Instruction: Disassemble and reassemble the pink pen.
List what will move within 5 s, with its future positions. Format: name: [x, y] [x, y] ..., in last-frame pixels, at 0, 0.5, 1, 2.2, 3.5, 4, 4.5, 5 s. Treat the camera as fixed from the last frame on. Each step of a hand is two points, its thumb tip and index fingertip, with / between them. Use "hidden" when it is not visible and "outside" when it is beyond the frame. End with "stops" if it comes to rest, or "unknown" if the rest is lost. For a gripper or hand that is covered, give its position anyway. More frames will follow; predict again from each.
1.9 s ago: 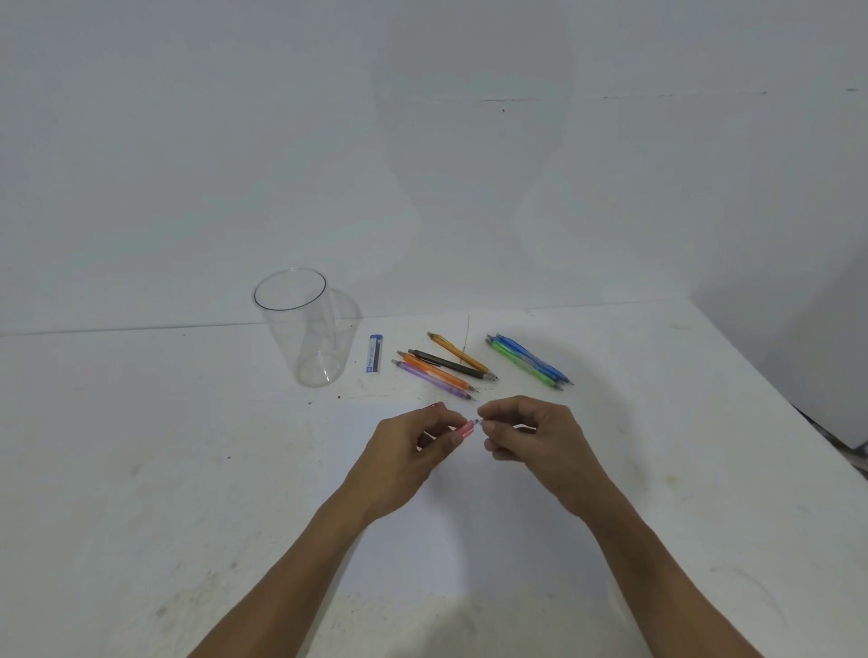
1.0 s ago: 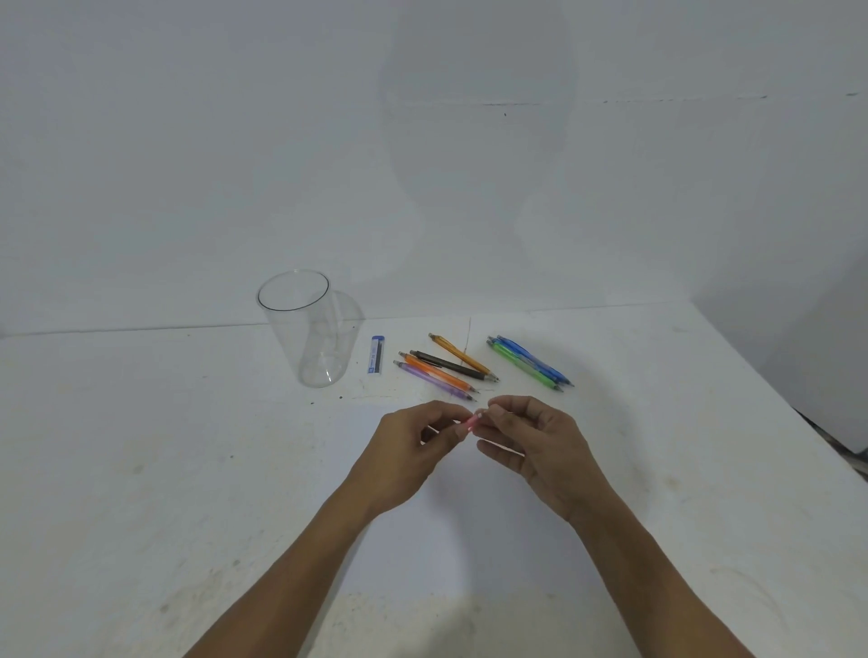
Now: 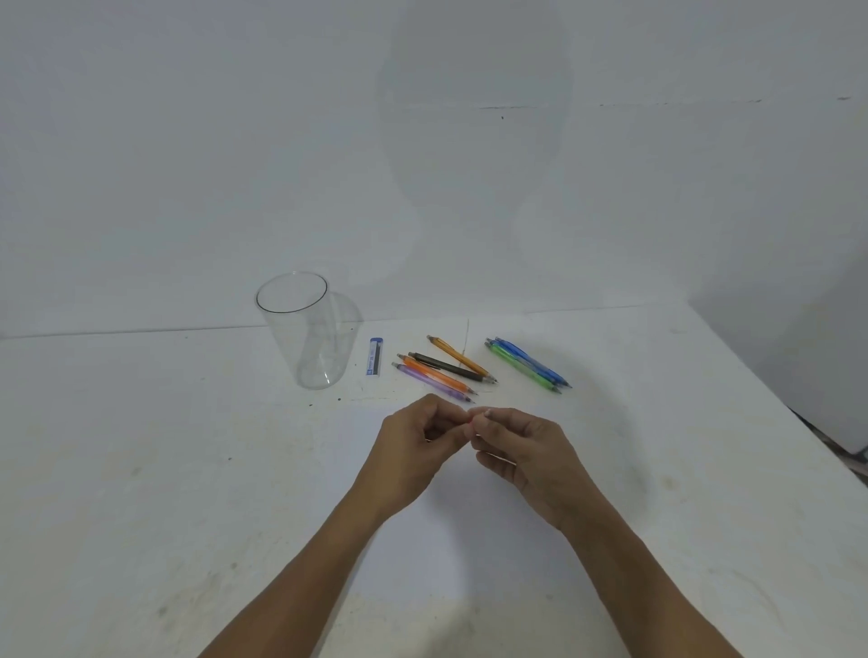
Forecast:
pink pen: [471, 419] [531, 414] [536, 413] [535, 408] stops
left hand: [474, 427]/[471, 417] [443, 420]/[477, 452] [444, 414]/[481, 450] [448, 411]/[481, 443] [470, 435]/[479, 442] [471, 431]/[483, 438] [443, 401]/[486, 438] [469, 431]/[484, 441]
right hand: [477, 418]/[467, 411] [576, 365]/[541, 375] [581, 373]/[560, 387] [580, 371]/[563, 384] stops

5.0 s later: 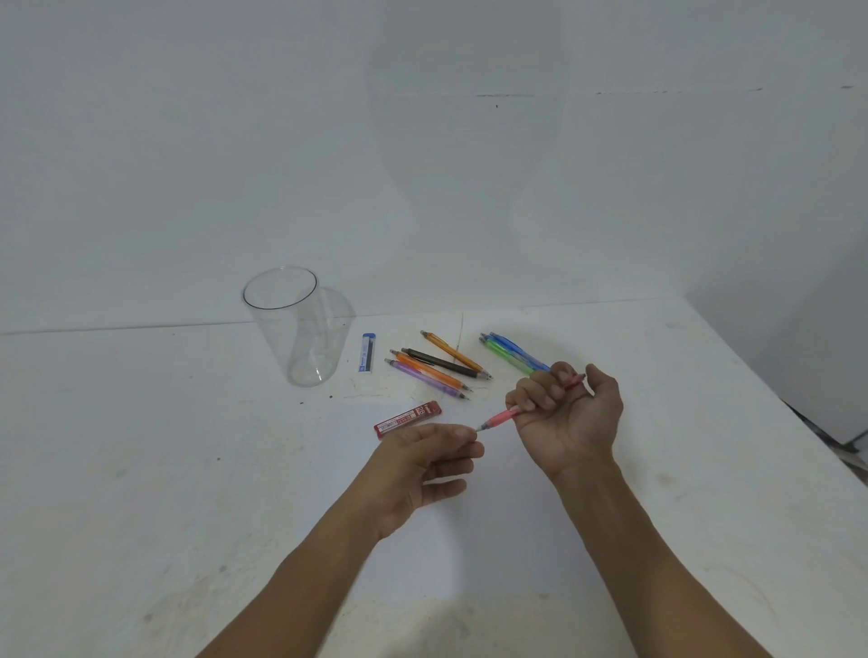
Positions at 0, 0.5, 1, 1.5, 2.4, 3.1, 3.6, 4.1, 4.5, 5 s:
left hand: [463, 430]/[478, 440] [465, 433]/[476, 442] [469, 433]/[481, 441] [468, 433]/[481, 443] [460, 426]/[481, 437] [469, 431]/[481, 437] [468, 430]/[481, 440] [447, 415]/[481, 438] [474, 430]/[483, 434] [479, 432]/[490, 438]

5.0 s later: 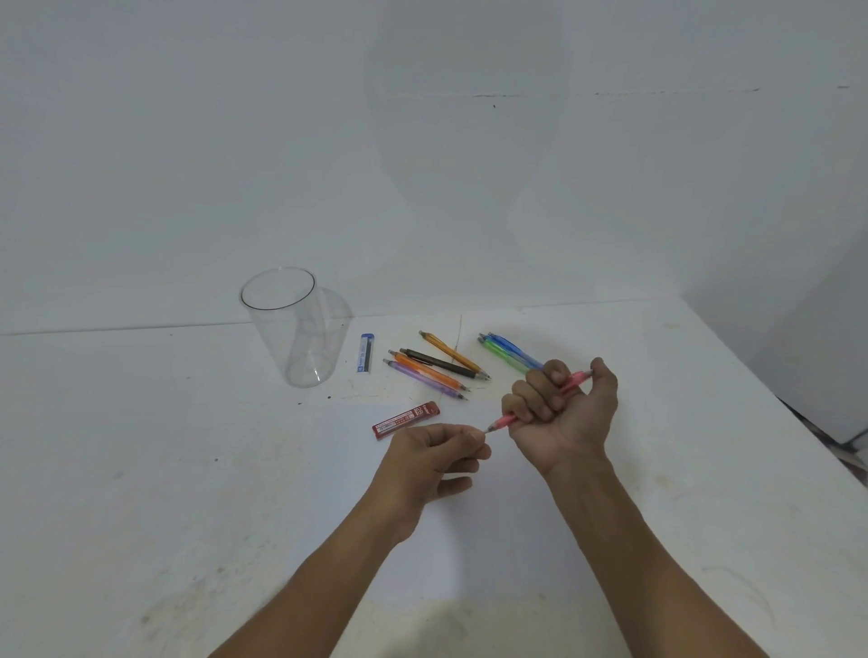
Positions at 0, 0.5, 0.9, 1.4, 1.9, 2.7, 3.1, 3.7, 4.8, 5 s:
left hand: [477, 433]/[488, 438] [461, 421]/[489, 440] [472, 430]/[483, 439] [474, 434]/[481, 442] [475, 432]/[480, 437] [473, 435]/[479, 438] [473, 437]/[478, 440] [445, 413]/[480, 431] [440, 408]/[486, 440] [439, 409]/[487, 441]

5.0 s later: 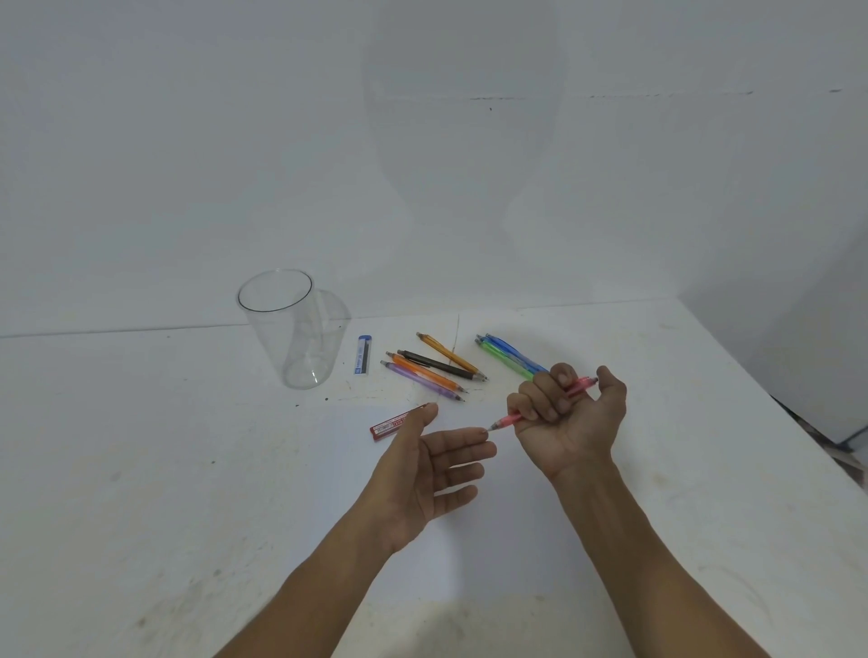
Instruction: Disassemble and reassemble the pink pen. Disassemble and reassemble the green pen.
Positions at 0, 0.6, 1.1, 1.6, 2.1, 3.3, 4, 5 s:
pink pen: [544, 403] [544, 403] [531, 402] [548, 428] [558, 431] [563, 442] stops
green pen: [510, 361] [510, 361] [510, 361] [510, 361] [510, 361] [497, 336] [448, 446] [440, 464]
left hand: [437, 410]/[484, 442] [430, 405]/[489, 439] [472, 441]/[499, 450] [503, 440]/[509, 419] [511, 444]/[507, 425] [481, 361]/[483, 347] [454, 414]/[457, 404] [460, 459]/[463, 437]
right hand: [594, 365]/[564, 384] [609, 369]/[560, 378] [550, 364]/[526, 363] [530, 399]/[528, 389] [540, 408]/[538, 404] [510, 340]/[506, 342] [465, 424]/[454, 431] [476, 447]/[469, 441]

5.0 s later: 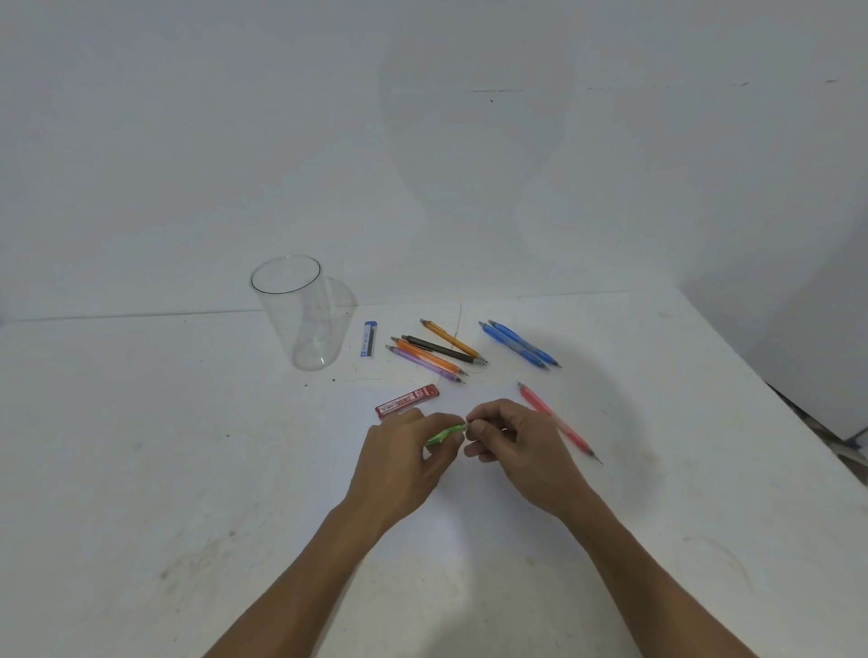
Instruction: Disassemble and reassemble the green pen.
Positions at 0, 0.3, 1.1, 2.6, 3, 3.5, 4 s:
green pen: [439, 437] [429, 436] [431, 434] [423, 452] [405, 466] stops
red pencil lead case: [407, 400] [407, 400] [407, 400] [407, 400] [415, 392] [414, 388] [424, 376]
small dark pen plug: hidden [458, 424] [463, 425] [467, 449] stops
left hand: [459, 433]/[462, 414] [451, 432]/[450, 414] [456, 432]/[453, 415] [450, 448]/[446, 426] [423, 392]/[420, 379] [421, 385]/[415, 379] [427, 370]/[441, 364]
right hand: [474, 423]/[468, 418] [489, 424]/[483, 416] [480, 425]/[476, 409] [465, 439]/[460, 421] [469, 417]/[462, 403] [458, 395]/[452, 383] [447, 386]/[445, 358]

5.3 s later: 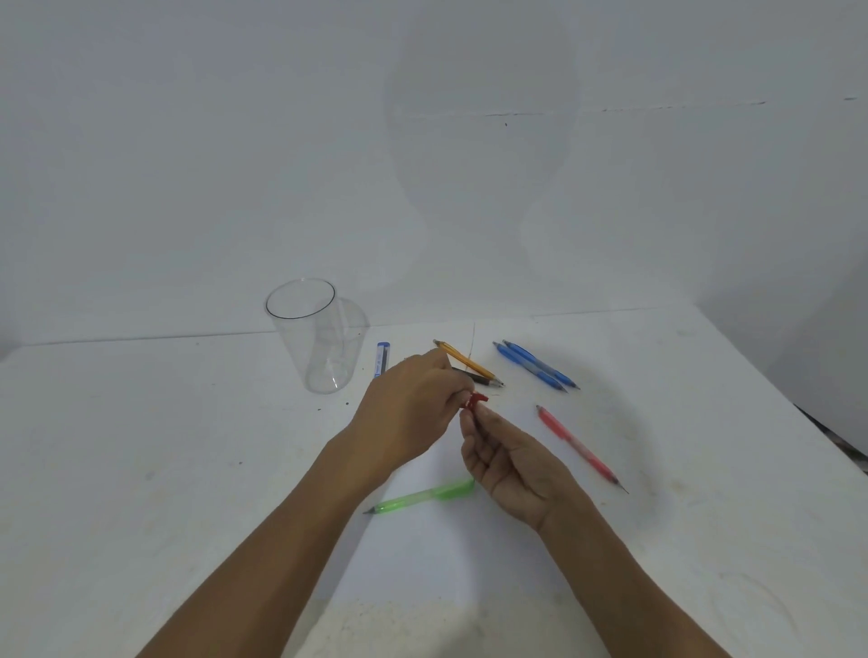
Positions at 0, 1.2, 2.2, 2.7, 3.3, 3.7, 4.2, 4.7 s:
left hand: [466, 378]/[472, 385] [458, 398]/[479, 395] [465, 405]/[478, 398] [452, 393]/[476, 389] [460, 392]/[474, 389] [450, 386]/[468, 380] [457, 386]/[472, 379] [456, 390]/[468, 381]
right hand: [475, 412]/[461, 407] [495, 397]/[465, 403] [497, 404]/[465, 413] [496, 397]/[461, 405] [491, 398]/[464, 405] [487, 393]/[469, 393] [480, 384]/[478, 382] [485, 374]/[479, 373]

